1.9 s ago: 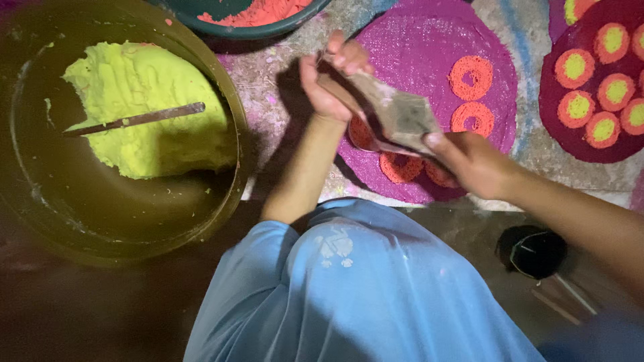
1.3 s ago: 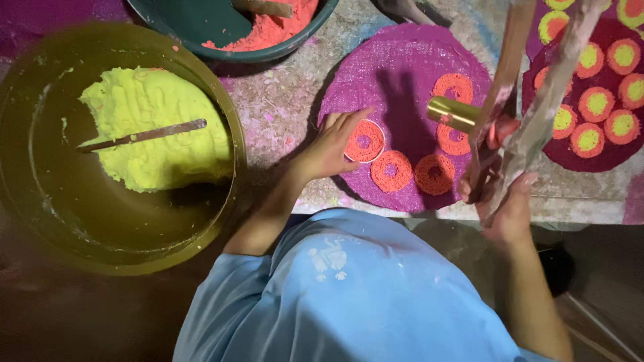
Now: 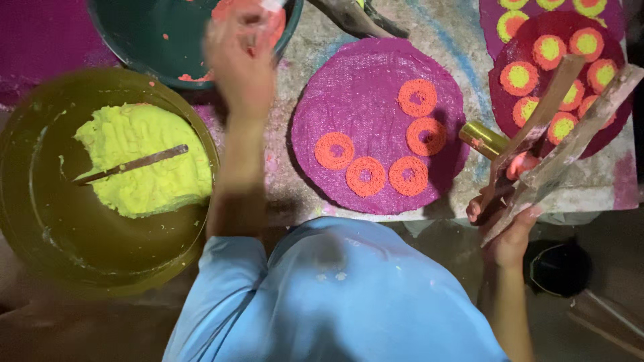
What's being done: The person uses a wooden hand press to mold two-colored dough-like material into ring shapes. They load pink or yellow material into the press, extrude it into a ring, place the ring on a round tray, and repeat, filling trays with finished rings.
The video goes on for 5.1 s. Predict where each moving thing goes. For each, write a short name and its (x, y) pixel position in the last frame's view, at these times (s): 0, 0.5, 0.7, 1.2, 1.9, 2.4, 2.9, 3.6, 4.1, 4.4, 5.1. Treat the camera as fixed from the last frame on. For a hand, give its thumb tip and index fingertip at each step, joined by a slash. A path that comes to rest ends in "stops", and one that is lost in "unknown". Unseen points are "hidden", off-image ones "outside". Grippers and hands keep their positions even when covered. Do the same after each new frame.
wooden hand press with pink dough: (533, 166) (525, 157) (529, 165) (534, 187) (419, 135) (417, 133) (396, 131) (515, 136) (447, 131) (332, 234) (207, 108)
white plastic ring mold: (268, 5) (282, 59) (369, 124) (379, 138) (386, 149) (386, 149) (386, 149) (386, 142) (347, 93) stops
left hand: (269, 42)/(264, 31) (290, 92)/(295, 74) (352, 118)/(366, 98) (363, 130)/(370, 116) (327, 62)/(355, 79) (337, 72)/(355, 88) (320, 67)/(339, 85) (392, 166)/(385, 109) (381, 154)/(398, 96) (323, 236)/(342, 210) (163, 147)/(191, 149)
right hand: (544, 214)/(491, 191) (535, 203)/(483, 179) (540, 210)/(487, 189) (540, 233)/(488, 205) (446, 148)/(452, 187) (436, 144)/(449, 160) (420, 144)/(427, 159) (530, 179)/(488, 173) (455, 196)/(450, 199) (381, 231)/(386, 174) (289, 44)/(282, 29)

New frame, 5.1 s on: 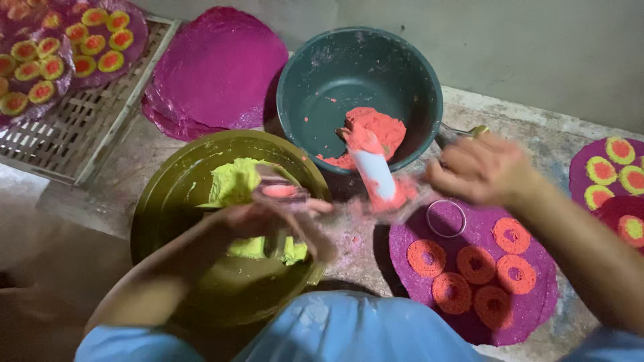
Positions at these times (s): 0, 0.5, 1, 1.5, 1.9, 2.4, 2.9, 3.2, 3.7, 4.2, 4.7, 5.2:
wooden hand press with pink dough: (337, 201) (312, 120) (325, 127) (325, 119) (325, 125) (346, 164) (326, 116) (333, 114) (348, 162) (345, 147) (318, 116) (316, 100)
short wooden spatula: (345, 135) (363, 139) (381, 144) (374, 169) (392, 155) (361, 176) (356, 169) (366, 157) (355, 175) (354, 164) (352, 138) (364, 139)
left hand: (283, 216)/(301, 224) (324, 145)/(314, 137) (343, 141)/(331, 128) (341, 136)/(331, 124) (332, 137)/(325, 107) (349, 169)/(351, 161) (335, 137)/(320, 103) (347, 134)/(335, 107) (361, 179)/(356, 138) (350, 174)/(347, 138) (329, 138)/(317, 117) (323, 143)/(324, 138)
right hand: (428, 180)/(430, 170) (368, 145)/(367, 134) (394, 165)/(386, 152) (394, 182)/(380, 170) (418, 168)/(400, 158) (387, 194)/(377, 180) (375, 188)/(366, 162) (380, 174)/(374, 151) (376, 185)/(376, 180) (374, 178)/(372, 171) (371, 159)/(366, 144) (391, 121)/(391, 95)

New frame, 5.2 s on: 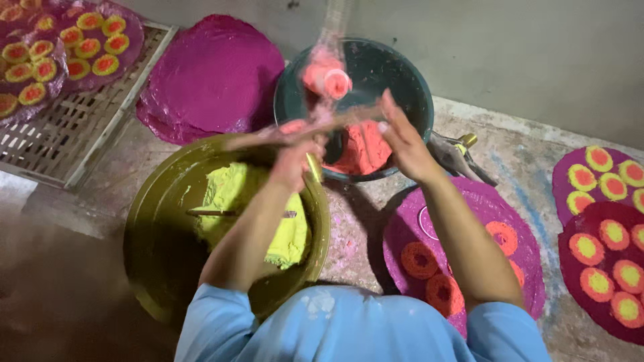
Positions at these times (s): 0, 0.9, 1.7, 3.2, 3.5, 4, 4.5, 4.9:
wooden hand press with pink dough: (314, 109) (416, 303) (600, 334) (464, 284) (440, 268) (449, 265) (438, 272) (555, 284)
round purple tray with pink rings: (465, 258) (465, 258) (445, 254) (458, 261) stops
left hand: (320, 150)/(321, 145) (419, 317)/(425, 292) (384, 233)/(380, 215) (398, 225)/(409, 210) (366, 204)/(381, 201) (382, 200)/(397, 201) (373, 206)/(394, 210) (407, 285)/(419, 239)
right hand: (386, 129)/(386, 105) (446, 357)/(479, 308) outside/(550, 331) (507, 312)/(480, 323) (469, 294)/(459, 302) (474, 292)/(469, 308) (468, 297)/(473, 331) (593, 332)/(539, 325)

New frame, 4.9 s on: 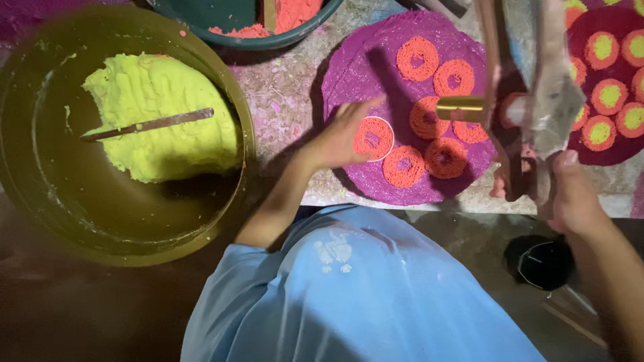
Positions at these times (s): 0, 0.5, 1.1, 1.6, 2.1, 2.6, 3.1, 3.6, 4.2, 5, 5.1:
wooden hand press with pink dough: (533, 111) (542, 125) (440, 123) (404, 85) (404, 70) (446, 75) (528, 89) (542, 75) outside outside outside
wooden hand press with yellow dough: (443, 5) (443, 5) (443, 5) (443, 5) (443, 5) (443, 5) (443, 5) (443, 5) (443, 5) (418, 94) (411, 112)
white plastic ring mold: (372, 139) (383, 96) (386, 100) (389, 103) (389, 103) (389, 103) (387, 95) (305, 107) (292, 150) (290, 145) (290, 144)
left hand: (371, 153)/(379, 96) (375, 124)/(384, 59) (353, 34)/(403, 22) (308, 16)/(329, 29) outside/(332, 13) (364, 16)/(386, 17) (386, 119)/(374, 57) (316, 128)/(282, 74) (300, 168)/(275, 122) (333, 34)/(356, 17) (333, 27)/(351, 35)
right hand: (567, 155)/(510, 161) (578, 178)/(502, 170) (479, 139)/(448, 169) (432, 96)/(435, 127) (428, 89)/(432, 100) (481, 88)/(487, 105) (550, 136)/(503, 132) (533, 113)/(518, 119) outside (455, 97)/(451, 134) (442, 116)/(443, 153)

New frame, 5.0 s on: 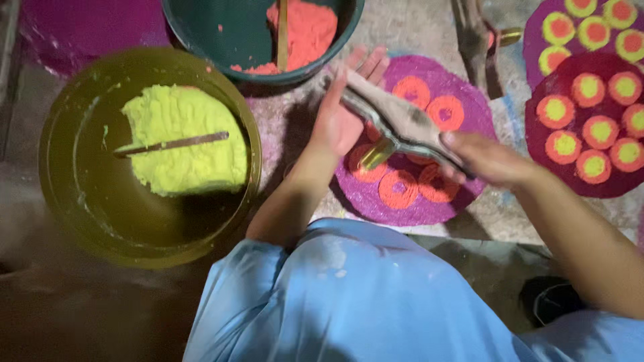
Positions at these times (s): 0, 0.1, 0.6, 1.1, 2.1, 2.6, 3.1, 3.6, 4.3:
wooden hand press with yellow dough: (402, 126) (400, 140) (386, 145) (399, 135) (370, 138) (212, 273) (128, 179) (135, 146) (111, 134)
long dark knife: (171, 145) (171, 145) (171, 145) (171, 145) (171, 145) (171, 145) (171, 145) (169, 128) (165, 97)
left hand: (338, 76)/(358, 64) (338, 71)/(354, 78) (330, 82)/(336, 103) (322, 103)/(361, 115) (333, 175)/(327, 131) (244, 241)/(266, 213) (104, 211)/(145, 197) (172, 181)/(175, 174) (148, 173)/(156, 162)
right hand: (448, 132)/(447, 166) (437, 149)/(440, 183) (418, 154)/(422, 157) (428, 144)/(433, 160) (406, 170)/(406, 157) (270, 243)/(278, 220) (231, 102)/(197, 98) (219, 128)/(212, 116) (220, 106)/(189, 84)

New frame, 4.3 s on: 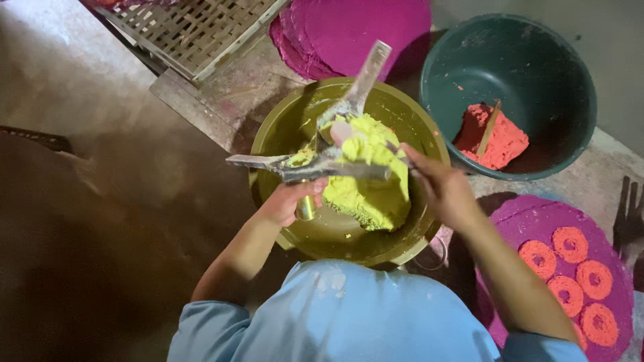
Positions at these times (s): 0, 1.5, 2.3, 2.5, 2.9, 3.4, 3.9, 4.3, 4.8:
wooden hand press with yellow dough: (324, 149) (308, 105) (328, 131) (344, 149) (279, 132) (273, 129) (276, 124) (340, 161) (311, 153)
long dark knife: (401, 156) (371, 162) (396, 147) (381, 159) (365, 159) (357, 184) (351, 202) (386, 173) (372, 178)
left hand: (316, 187)/(321, 180) (315, 129)/(307, 82) (312, 140)/(319, 96) (346, 164)/(348, 125) (295, 150)/(279, 120) (288, 131)/(259, 106) (293, 134)/(264, 104) (338, 176)/(336, 142) (323, 181)/(318, 151)
right hand: (416, 177)/(407, 150) (385, 181)/(373, 152) (429, 164)/(410, 142) (398, 167)/(387, 157) (404, 184)/(397, 170) (324, 179)/(328, 177) (364, 203)/(361, 205) (404, 175)/(398, 175) (430, 200)/(419, 186)

